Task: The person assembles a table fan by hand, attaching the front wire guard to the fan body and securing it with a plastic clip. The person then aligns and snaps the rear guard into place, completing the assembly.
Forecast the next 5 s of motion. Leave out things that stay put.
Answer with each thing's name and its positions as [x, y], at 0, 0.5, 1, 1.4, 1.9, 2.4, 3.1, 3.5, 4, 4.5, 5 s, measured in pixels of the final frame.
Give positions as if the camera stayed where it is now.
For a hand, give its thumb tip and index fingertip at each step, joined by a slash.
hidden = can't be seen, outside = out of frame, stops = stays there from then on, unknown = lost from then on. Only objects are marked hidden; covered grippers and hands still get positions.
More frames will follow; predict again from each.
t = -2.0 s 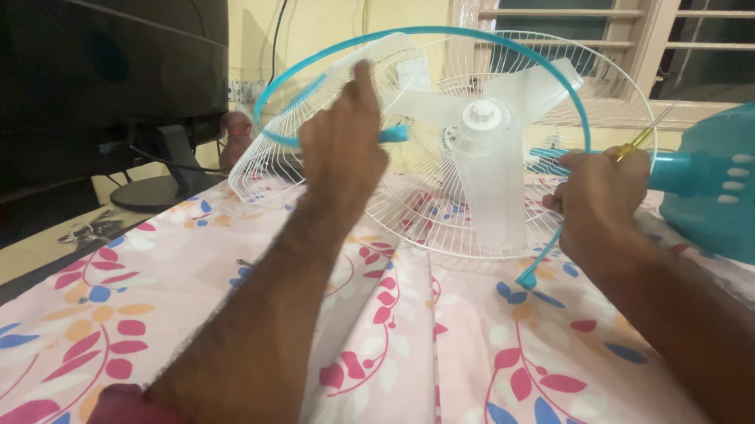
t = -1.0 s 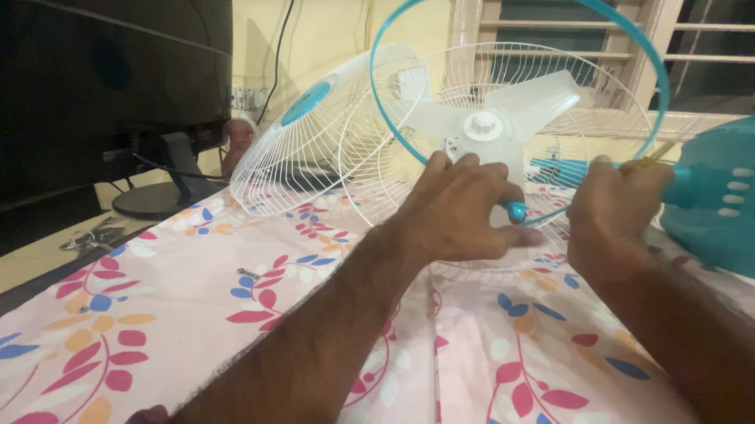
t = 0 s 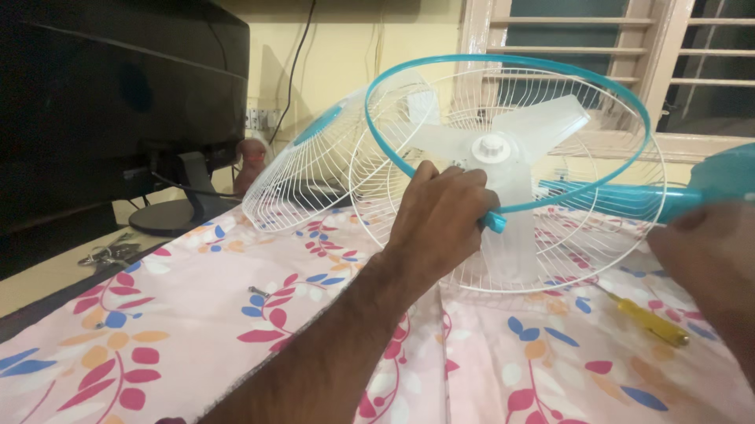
teal plastic guard ring: [507, 133] [498, 125] [510, 132] [516, 141] [560, 133] [556, 136] [577, 148] [561, 167] stops
small metal screw: [258, 291] [258, 291] hidden hidden hidden [468, 224] [490, 212] [488, 205] [488, 209] [476, 215] [475, 218]
left hand: [476, 215]/[487, 217] [476, 230]/[470, 228] [511, 279]/[487, 248] [505, 271]/[500, 261] [499, 267]/[481, 249] [462, 201]/[462, 194] [489, 213]/[483, 210] [480, 197]/[469, 218] [481, 211]/[471, 206] [475, 190]/[466, 199] [463, 197]/[468, 188]
right hand: [647, 225]/[657, 225] [265, 305]/[234, 271] [276, 310]/[275, 304] [307, 263]/[298, 240] [499, 212]/[487, 206] [487, 229]/[473, 225] [501, 211]/[493, 194] [496, 220]/[491, 198] [500, 220]/[498, 195] [499, 221]/[494, 193] [489, 228]/[488, 196]

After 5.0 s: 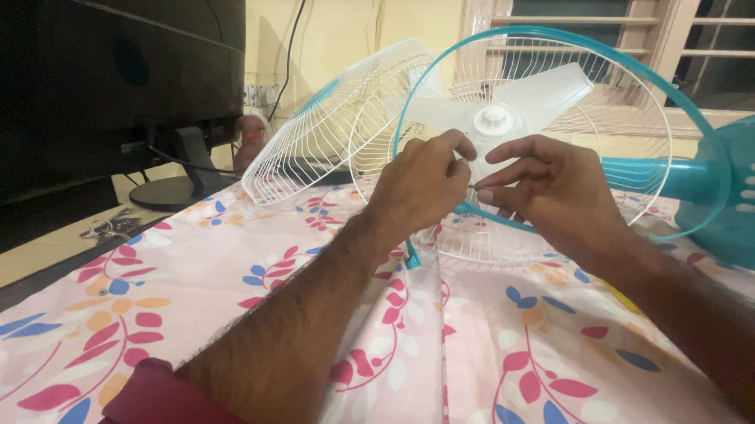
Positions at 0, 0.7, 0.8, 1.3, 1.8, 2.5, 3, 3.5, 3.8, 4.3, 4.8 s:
teal plastic guard ring: [562, 135] [565, 179] [565, 179] [565, 179] [565, 179] [565, 182] [559, 180] [552, 182] [549, 184] [531, 180] [539, 178]
small metal screw: [473, 186] [488, 175] [486, 176] [479, 178] [467, 192] [466, 195] [472, 195] [467, 206] [464, 212] [370, 257] hidden
left hand: [462, 164]/[467, 156] [473, 173]/[472, 168] [473, 172]/[473, 166] [472, 146]/[471, 147] [475, 143]/[475, 146] [348, 100]/[383, 133] [397, 117]/[399, 145] [391, 90]/[403, 119] [346, 40]/[436, 107] [397, 98]/[380, 107] [361, 113]/[355, 123]
right hand: [487, 195]/[487, 163] [497, 186]/[505, 160] [496, 187]/[502, 160] [491, 187]/[500, 163] [474, 201]/[480, 180] [480, 203]/[479, 181] [483, 203]/[480, 189] [477, 213]/[474, 204] [469, 218]/[468, 209] [393, 262]/[366, 261] [495, 192]/[468, 177]

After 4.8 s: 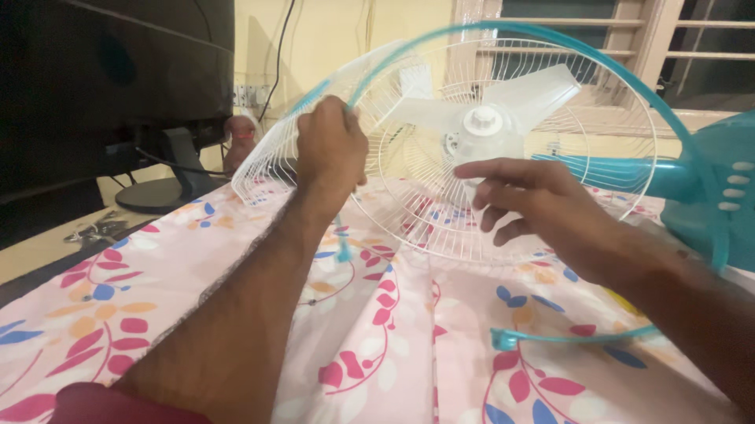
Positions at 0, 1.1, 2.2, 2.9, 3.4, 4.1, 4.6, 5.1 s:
teal plastic guard ring: [528, 179] [454, 164] [459, 164] [457, 179] [472, 157] [441, 163] [433, 175] [421, 151]
left hand: [352, 116]/[346, 126] [292, 101]/[300, 109] [304, 111]/[311, 127] [343, 139]/[301, 124] [342, 135]/[343, 116] [298, 289]/[337, 259] [283, 308]/[313, 276] [439, 243]/[446, 217]
right hand: [485, 194]/[458, 178] [395, 285]/[345, 284] [317, 305]/[303, 305] [513, 191]/[499, 199] [489, 221]/[489, 218] [419, 278]/[415, 269] [426, 300]/[415, 297] [458, 261]/[460, 264]

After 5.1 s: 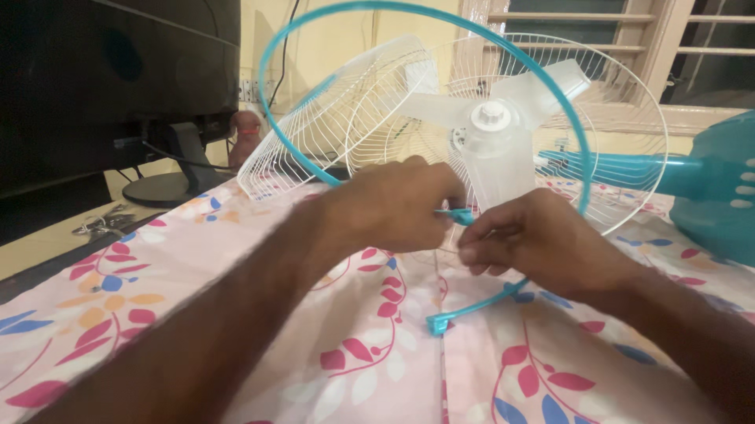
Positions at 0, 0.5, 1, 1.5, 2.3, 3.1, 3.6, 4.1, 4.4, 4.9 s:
teal plastic guard ring: [427, 141] [453, 151] [446, 136] [407, 120] [389, 130] [391, 130] [392, 116] [411, 91] [447, 88] [461, 109]
left hand: [444, 234]/[451, 209] [468, 290]/[483, 273] [459, 248]/[481, 244] [486, 199]/[472, 189] [478, 221]/[492, 197] [482, 220]/[494, 195] [479, 222]/[499, 186] [489, 225]/[510, 173] [487, 198]/[492, 178] [466, 208]/[464, 201]
right hand: [464, 253]/[465, 256] [476, 220]/[465, 215] [439, 258]/[419, 248] [535, 162]/[533, 187] [510, 200]/[499, 205] [502, 204]/[498, 208] [503, 208]/[486, 216] [506, 207]/[492, 195] [524, 191]/[512, 186] [533, 192]/[526, 187]

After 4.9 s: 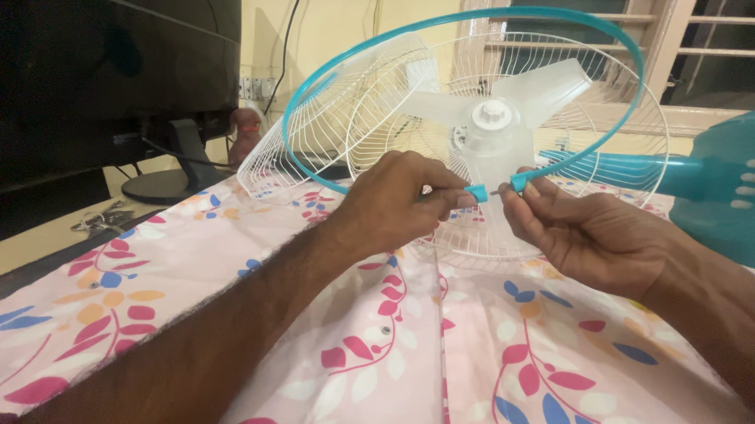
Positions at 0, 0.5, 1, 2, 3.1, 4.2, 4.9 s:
teal plastic guard ring: [465, 104] [468, 100] [452, 102] [467, 105] [474, 112] [484, 106] [514, 108]
small metal nut: [386, 330] [386, 330] [386, 330] [386, 330] [386, 330] [464, 210] hidden
left hand: [469, 204]/[467, 196] [478, 198]/[472, 196] [474, 196]/[479, 194] [473, 199]/[482, 181] [388, 300]/[399, 295] [457, 218]/[451, 218] [454, 182]/[457, 204]
right hand: [536, 188]/[528, 183] [528, 190]/[515, 178] [519, 203]/[504, 189] [509, 204]/[493, 195] [497, 210]/[479, 202] [505, 194]/[488, 187] [506, 192]/[490, 186]

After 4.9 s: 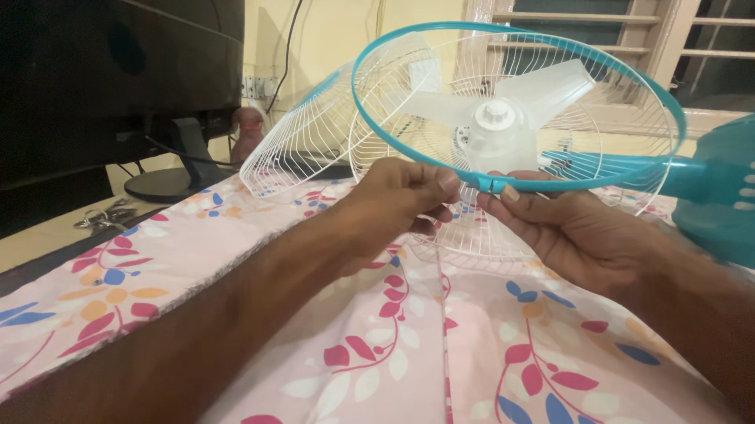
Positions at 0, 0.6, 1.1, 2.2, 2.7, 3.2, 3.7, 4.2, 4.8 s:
teal plastic guard ring: [519, 106] [522, 105] [528, 100] [537, 92] [540, 91] [538, 94] stops
left hand: [458, 180]/[460, 201] [440, 187]/[449, 193] [443, 184]/[452, 192] [451, 194]/[456, 196] stops

